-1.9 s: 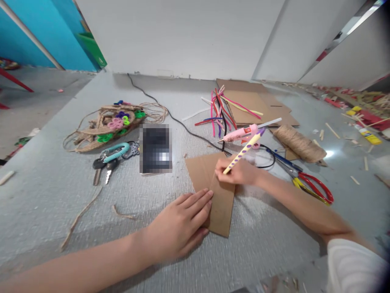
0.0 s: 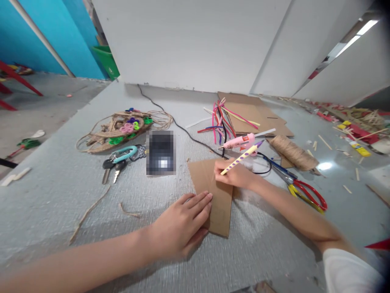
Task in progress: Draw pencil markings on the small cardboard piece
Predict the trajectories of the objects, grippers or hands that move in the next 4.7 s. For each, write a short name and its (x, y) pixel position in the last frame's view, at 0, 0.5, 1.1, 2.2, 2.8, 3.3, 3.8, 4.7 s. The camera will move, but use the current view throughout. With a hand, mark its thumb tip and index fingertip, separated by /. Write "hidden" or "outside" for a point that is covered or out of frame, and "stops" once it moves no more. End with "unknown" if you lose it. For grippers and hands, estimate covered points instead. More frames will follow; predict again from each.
yellow pencil with purple dots: (241, 158) (242, 165) (264, 164) (248, 211) (238, 203) (236, 198) (263, 149) (224, 150)
small cardboard piece with pencil markings: (216, 208) (216, 208) (204, 194) (202, 183) (202, 181) (204, 183) (208, 187) (209, 186)
left hand: (203, 230)/(213, 210) (204, 231)/(216, 210) (204, 218)/(206, 191) (201, 206)/(199, 173) (200, 205)/(199, 174) (200, 208)/(200, 174) (193, 205)/(203, 177) (202, 217)/(199, 185)
right hand: (216, 178)/(220, 180) (214, 177)/(219, 179) (218, 167)/(226, 169) (218, 194)/(212, 190) (214, 188)/(210, 187) (210, 188)/(203, 179) (228, 155)/(219, 158) (223, 163)/(217, 162)

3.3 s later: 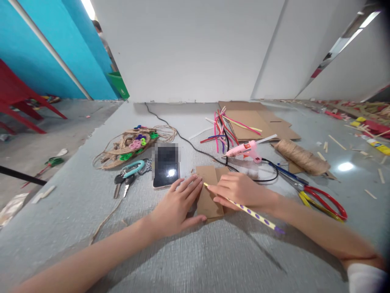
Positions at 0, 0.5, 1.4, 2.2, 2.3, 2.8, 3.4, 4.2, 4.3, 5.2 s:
yellow pencil with purple dots: (241, 207) (262, 157) (225, 158) (258, 184) (268, 180) (266, 188) (257, 171) (268, 185) (265, 185) (265, 202)
left hand: (205, 219)/(204, 184) (198, 216)/(206, 186) (207, 228)/(203, 194) (210, 227)/(201, 189) (210, 227)/(199, 194) (211, 230)/(212, 205) (210, 227)/(211, 208) (210, 226)/(212, 208) stops
right hand: (214, 197)/(206, 188) (227, 165)/(220, 167) (224, 172)/(220, 171) (254, 193)/(245, 191) (261, 165)/(260, 189) (217, 183)/(219, 184) (215, 186)/(225, 189) (219, 186)/(229, 191) (218, 188)/(228, 193) (214, 202)/(225, 204)

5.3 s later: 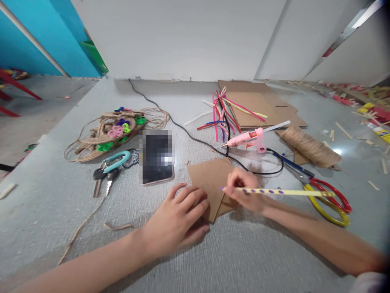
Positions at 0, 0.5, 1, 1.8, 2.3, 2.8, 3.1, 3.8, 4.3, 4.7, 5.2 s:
yellow pencil with purple dots: (277, 192) (267, 200) (274, 183) (268, 172) (269, 176) (270, 173) (274, 196) (280, 194) (264, 179) (261, 174) (261, 172)
left hand: (208, 223)/(210, 205) (202, 223)/(204, 225) (204, 213)/(209, 204) (203, 212)/(211, 204) (203, 212)/(212, 204) (203, 212)/(212, 204) (205, 223)/(220, 208) (203, 212)/(209, 198) (201, 208)/(210, 192) stops
right hand: (221, 188)/(229, 190) (231, 178)/(218, 172) (218, 183)/(228, 185) (220, 180)/(231, 184) (222, 186)/(235, 189) (221, 189)/(235, 191) (226, 172)/(227, 173) (237, 170)/(227, 156) (217, 177)/(230, 183) (217, 175)/(229, 180) (219, 177)/(231, 183)

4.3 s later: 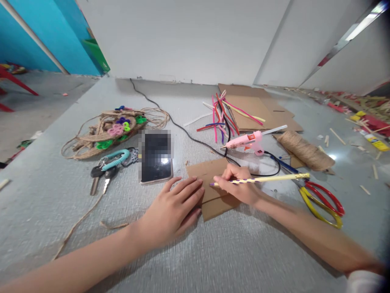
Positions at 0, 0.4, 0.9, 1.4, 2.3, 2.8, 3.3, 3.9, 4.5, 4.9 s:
yellow pencil with purple dots: (261, 180) (258, 175) (258, 173) (257, 173) (255, 168) (257, 170) (258, 168) (261, 158) (256, 160) (258, 160)
right hand: (215, 177)/(228, 183) (215, 175)/(227, 181) (217, 178)/(228, 184) (218, 178)/(229, 184) (219, 181)/(231, 184) (222, 180)/(234, 182) (223, 180)/(235, 182) (221, 173)/(235, 176) (219, 182)/(232, 183) (221, 181)/(234, 182)

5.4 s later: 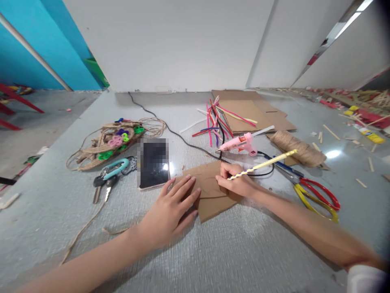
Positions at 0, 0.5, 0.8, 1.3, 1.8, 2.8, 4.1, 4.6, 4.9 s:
yellow pencil with purple dots: (260, 166) (266, 161) (268, 204) (234, 212) (270, 177) (249, 166) (248, 167) stops
small cardboard piece with pencil markings: (204, 182) (204, 186) (194, 186) (197, 186) (209, 181) (208, 184) stops
left hand: (193, 211)/(200, 192) (200, 220)/(204, 197) (200, 220)/(200, 187) (199, 247)/(208, 225) (198, 217)/(206, 201) (198, 218)/(210, 206) stops
right hand: (217, 178)/(226, 179) (217, 172)/(226, 177) (222, 172)/(216, 174) (214, 202)/(210, 182) (228, 160)/(220, 154) (215, 182)/(225, 184) stops

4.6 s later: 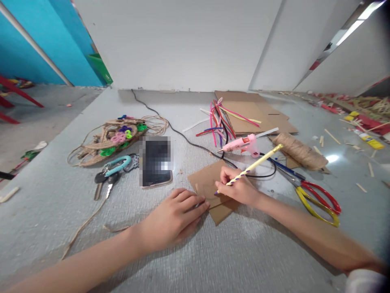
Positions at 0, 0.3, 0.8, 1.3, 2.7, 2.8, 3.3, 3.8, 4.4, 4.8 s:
yellow pencil with purple dots: (250, 168) (249, 167) (249, 165) (255, 163) (253, 164) (254, 162) (257, 161) (241, 165) (238, 165) (235, 161)
right hand: (217, 184)/(227, 185) (220, 183)/(228, 184) (221, 183)/(229, 183) (223, 178)/(232, 179) (224, 179)/(233, 180) (226, 179)/(234, 179) (227, 176)/(236, 178) (205, 186)/(214, 187) (211, 186)/(218, 189) (213, 186)/(220, 188)

